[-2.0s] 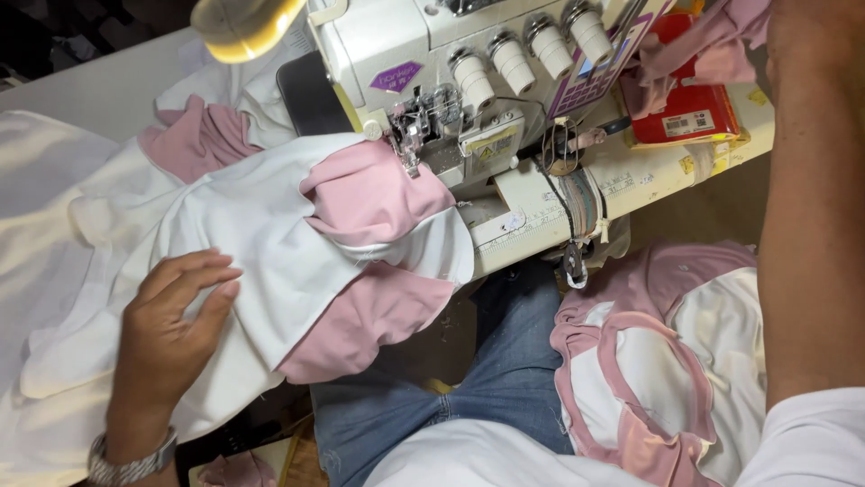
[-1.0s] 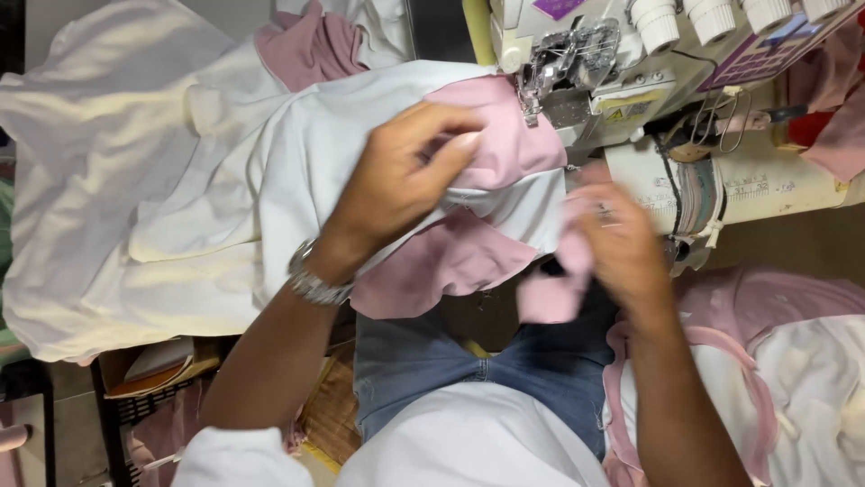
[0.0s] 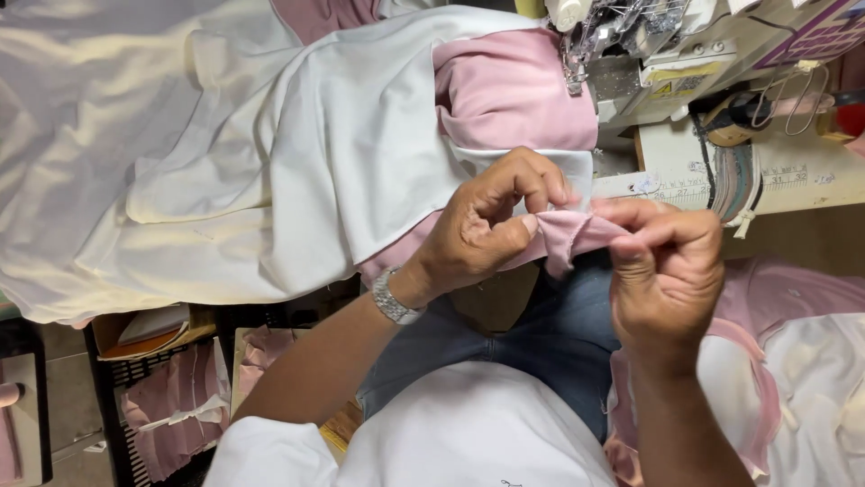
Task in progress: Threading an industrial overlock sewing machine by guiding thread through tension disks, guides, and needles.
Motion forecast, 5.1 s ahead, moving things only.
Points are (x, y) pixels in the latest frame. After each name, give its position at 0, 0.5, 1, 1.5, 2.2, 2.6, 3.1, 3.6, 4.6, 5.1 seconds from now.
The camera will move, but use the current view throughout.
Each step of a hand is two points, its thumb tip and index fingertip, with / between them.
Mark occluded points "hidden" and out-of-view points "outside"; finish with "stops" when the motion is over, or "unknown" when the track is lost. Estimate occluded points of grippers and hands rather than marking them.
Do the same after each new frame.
white shirt with pink sleeves: (297, 160) (297, 160) (297, 160) (297, 160) (310, 144) (252, 115) (222, 145) (313, 140) (352, 121) (257, 102)
pink fabric collar band: (574, 237) (573, 262) (560, 263) (562, 117) (532, 116) (534, 86) (645, 178) (661, 323) (466, 196) (439, 172)
left hand: (549, 219)/(544, 217) (528, 282)/(551, 257) (539, 235)/(506, 234) (564, 54)/(560, 57) outside (473, 115)/(486, 128) (597, 249)/(569, 264) (485, 194)/(492, 200) (387, 248)/(362, 224) (347, 308)/(306, 318)
right hand: (616, 240)/(635, 236) (595, 268)/(612, 244) (592, 262)/(600, 262) (586, 154)/(583, 162) (582, 119)/(606, 122) (526, 176)/(534, 200) (604, 251)/(622, 249) outside (491, 182)/(453, 160) (465, 220)/(472, 192)

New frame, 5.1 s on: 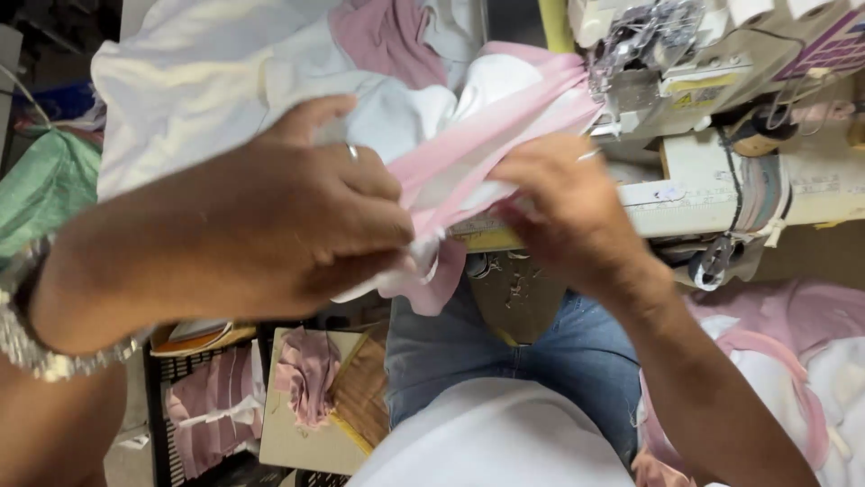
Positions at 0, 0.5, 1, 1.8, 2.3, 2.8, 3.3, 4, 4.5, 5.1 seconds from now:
white shirt with pink sleeves: (324, 101) (313, 131) (339, 209) (348, 165) (342, 174) (334, 170) (311, 162) (353, 157) (347, 151) (347, 151)
pink fabric collar band: (473, 156) (490, 184) (545, 129) (572, 174) (547, 143) (537, 178) (516, 53) (520, 60) (518, 43) (518, 43)
left hand: (391, 265)/(357, 274) (397, 331)/(363, 346) (524, 76)/(467, 90) (598, 279)/(607, 279) (577, 246)/(579, 245) (598, 273)/(600, 277) (579, 145)/(587, 144) (379, 75)/(421, 80) (363, 210)/(384, 196) (390, 267)/(402, 257)
right hand: (494, 203)/(501, 179) (543, 174)/(547, 171) (588, 208)/(577, 201) (604, 130)/(586, 102) (587, 156)/(592, 157) (522, 269)/(507, 260) (520, 235)/(515, 220) (497, 279)/(496, 252) (859, 241)/(820, 226) outside

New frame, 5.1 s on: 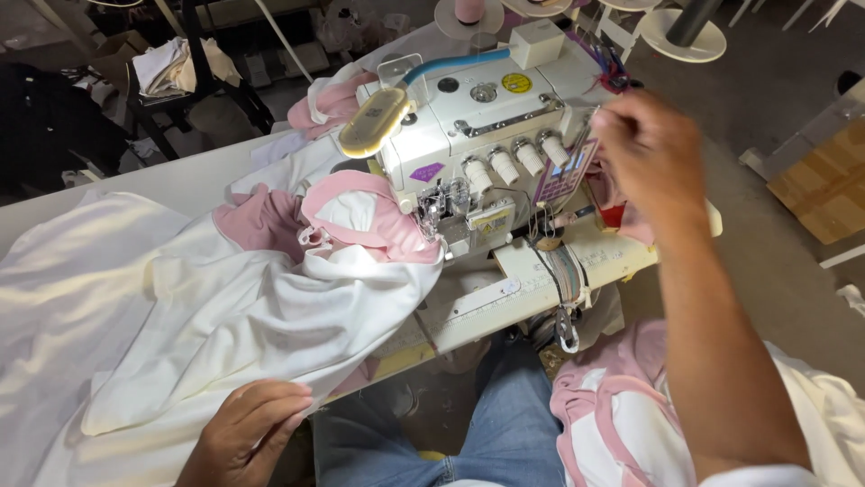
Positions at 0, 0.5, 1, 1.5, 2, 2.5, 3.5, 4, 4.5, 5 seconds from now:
white thread cone: (628, 110) (628, 110) (628, 110) (628, 110) (628, 110) (706, 138) (664, 270) (684, 304) (703, 124) outside
right hand: (597, 127)/(593, 133) (708, 46)/(706, 46) (789, 202)/(759, 202) (604, 298)/(597, 298) (653, 150)/(667, 139) (733, 143)/(705, 139) (720, 291)/(665, 266) (676, 338)/(685, 279) (762, 23)/outside outside

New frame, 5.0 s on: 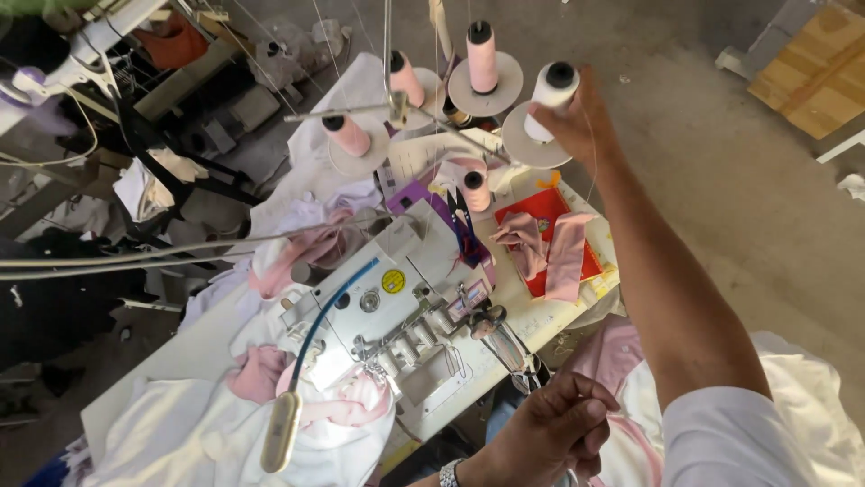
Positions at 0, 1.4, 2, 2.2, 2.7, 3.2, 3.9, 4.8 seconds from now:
left hand: (605, 403)/(611, 406) (689, 108)/(684, 130) (660, 152)/(652, 112) (737, 90)/outside outside outside outside outside
right hand: (529, 106)/(562, 75) (691, 130)/(654, 74) outside (764, 5)/outside (703, 23)/outside outside outside outside

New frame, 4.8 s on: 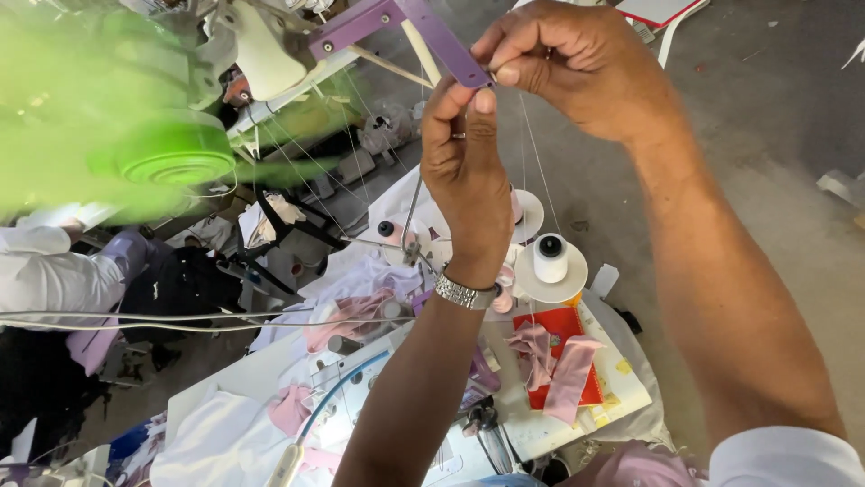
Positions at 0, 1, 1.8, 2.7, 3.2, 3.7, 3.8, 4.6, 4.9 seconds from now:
left hand: (483, 103)/(471, 84) (457, 357)/(465, 361) (461, 322)/(464, 310) (463, 322)/(472, 312) (460, 322)/(472, 310) (459, 324)/(472, 311) (459, 324)/(473, 311) (456, 316)/(463, 310) (450, 327)/(456, 312)
right hand: (495, 67)/(496, 68) (476, 350)/(469, 349) (469, 302)/(467, 298) (469, 296)/(479, 300) (464, 301)/(467, 300) (468, 299)/(469, 298) (469, 299)/(468, 298) (474, 300)/(481, 303) (467, 309)/(473, 307)

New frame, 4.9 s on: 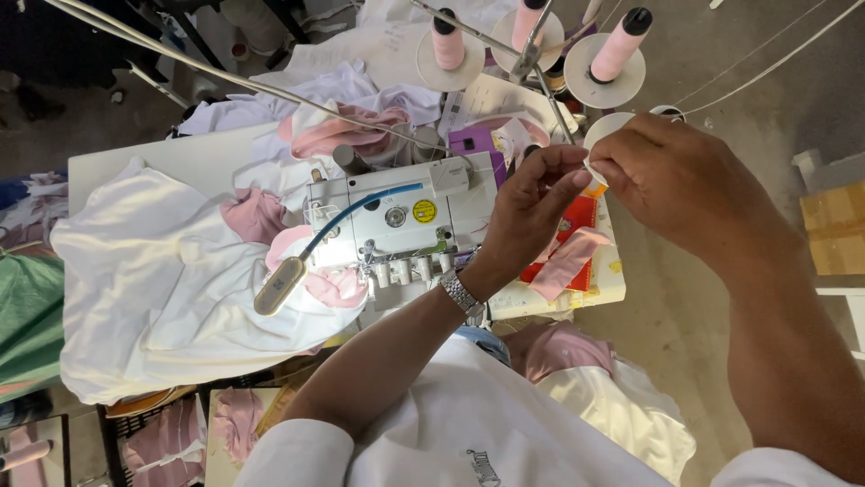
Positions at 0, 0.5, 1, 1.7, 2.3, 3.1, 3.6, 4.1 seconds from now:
left hand: (581, 177)/(585, 161) (573, 172)/(578, 172) (569, 173)/(579, 164) (568, 173)/(578, 162) (568, 172)/(577, 161) (576, 164)/(579, 175) (528, 234)/(528, 250) (454, 303)/(464, 305)
right hand: (605, 162)/(608, 162) (605, 158)/(603, 163) (612, 147)/(615, 157) (612, 149)/(610, 156) (608, 154)/(612, 163) (615, 162)/(603, 164) (597, 198)/(583, 177) (480, 302)/(480, 300)

